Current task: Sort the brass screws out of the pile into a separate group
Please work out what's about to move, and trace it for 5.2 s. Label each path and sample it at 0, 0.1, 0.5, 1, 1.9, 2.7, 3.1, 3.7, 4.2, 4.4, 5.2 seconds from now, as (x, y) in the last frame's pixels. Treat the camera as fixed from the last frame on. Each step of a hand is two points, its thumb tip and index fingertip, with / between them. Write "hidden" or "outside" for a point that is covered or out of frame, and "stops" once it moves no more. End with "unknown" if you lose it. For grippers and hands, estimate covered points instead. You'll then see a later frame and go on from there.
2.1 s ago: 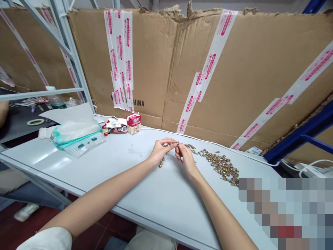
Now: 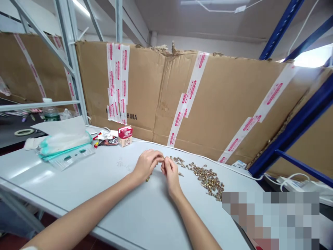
right hand: (166, 157)/(165, 168) (166, 158)/(163, 169) (165, 156)/(163, 166) (165, 158)/(162, 162) (165, 160)/(164, 161) (165, 158)/(162, 162) (166, 155)/(162, 163) (166, 154)/(163, 163) (167, 154)/(164, 164) (167, 155)/(162, 162) (168, 154)/(164, 164)

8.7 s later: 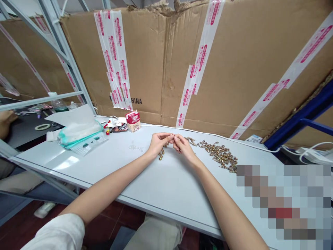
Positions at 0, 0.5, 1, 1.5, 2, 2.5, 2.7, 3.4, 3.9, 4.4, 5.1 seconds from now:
left hand: (175, 136)/(175, 136) (177, 140)/(177, 138) (176, 138)/(176, 136) (175, 137)/(174, 138) (175, 137)/(174, 138) (175, 138)/(175, 139) (175, 139)/(174, 140) (176, 140)/(176, 137) (146, 145)/(148, 140) (144, 148)/(144, 145) (143, 147)/(144, 144)
right hand: (175, 136)/(173, 142) (176, 136)/(179, 145) (175, 135)/(173, 143) (175, 136)/(175, 144) (175, 136)/(175, 144) (174, 137)/(175, 146) (174, 138)/(175, 146) (175, 136)/(178, 145) (187, 140)/(191, 142) (164, 154)/(164, 153) (169, 144)/(168, 144)

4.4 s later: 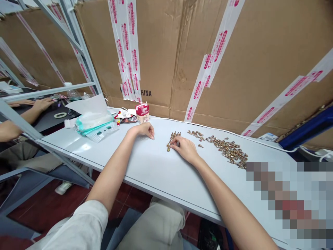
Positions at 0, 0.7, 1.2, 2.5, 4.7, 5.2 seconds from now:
small brass piece: hidden (177, 136) (179, 130) (186, 117) (188, 119) (187, 120)
left hand: (153, 139)/(153, 137) (152, 138)/(153, 136) (160, 119)/(159, 116) (183, 116)/(182, 116) (189, 119)/(189, 118) (189, 119)/(189, 119)
right hand: (172, 146)/(173, 145) (179, 136)/(177, 137) (178, 128)/(179, 129) (189, 118)/(187, 117) unknown

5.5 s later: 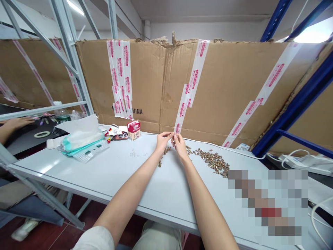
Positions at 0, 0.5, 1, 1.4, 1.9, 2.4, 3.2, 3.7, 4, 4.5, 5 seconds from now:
small brass piece: hidden hidden hidden hidden hidden hidden (173, 148) (168, 142) (168, 141) stops
left hand: (175, 134)/(175, 134) (176, 136)/(176, 136) (176, 136)/(177, 136) (176, 136)/(176, 136) (173, 134)/(174, 134) (141, 147)/(142, 143) (144, 154)/(144, 153) (167, 140)/(165, 141) (166, 140)/(165, 141) (166, 138)/(166, 136) (166, 137)/(167, 137)
right hand: (175, 134)/(173, 137) (177, 134)/(176, 141) (177, 134)/(176, 141) (177, 134)/(176, 141) (179, 134)/(177, 142) (174, 146)/(177, 144) (174, 147)/(173, 146) (169, 142)/(169, 141) stops

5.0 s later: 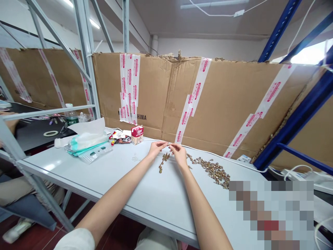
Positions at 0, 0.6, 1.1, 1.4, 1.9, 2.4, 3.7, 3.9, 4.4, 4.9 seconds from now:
left hand: (168, 143)/(169, 143) (170, 144)/(170, 143) (170, 143)/(170, 141) (170, 143)/(170, 142) (171, 143)/(172, 142) (172, 143)/(172, 143) (172, 146)/(171, 148) (172, 148)/(172, 147) stops
right hand: (170, 145)/(169, 145) (170, 144)/(170, 144) (170, 143)/(171, 143) (171, 143)/(171, 144) (174, 142)/(172, 149) (173, 142)/(171, 150) (173, 144)/(170, 151) stops

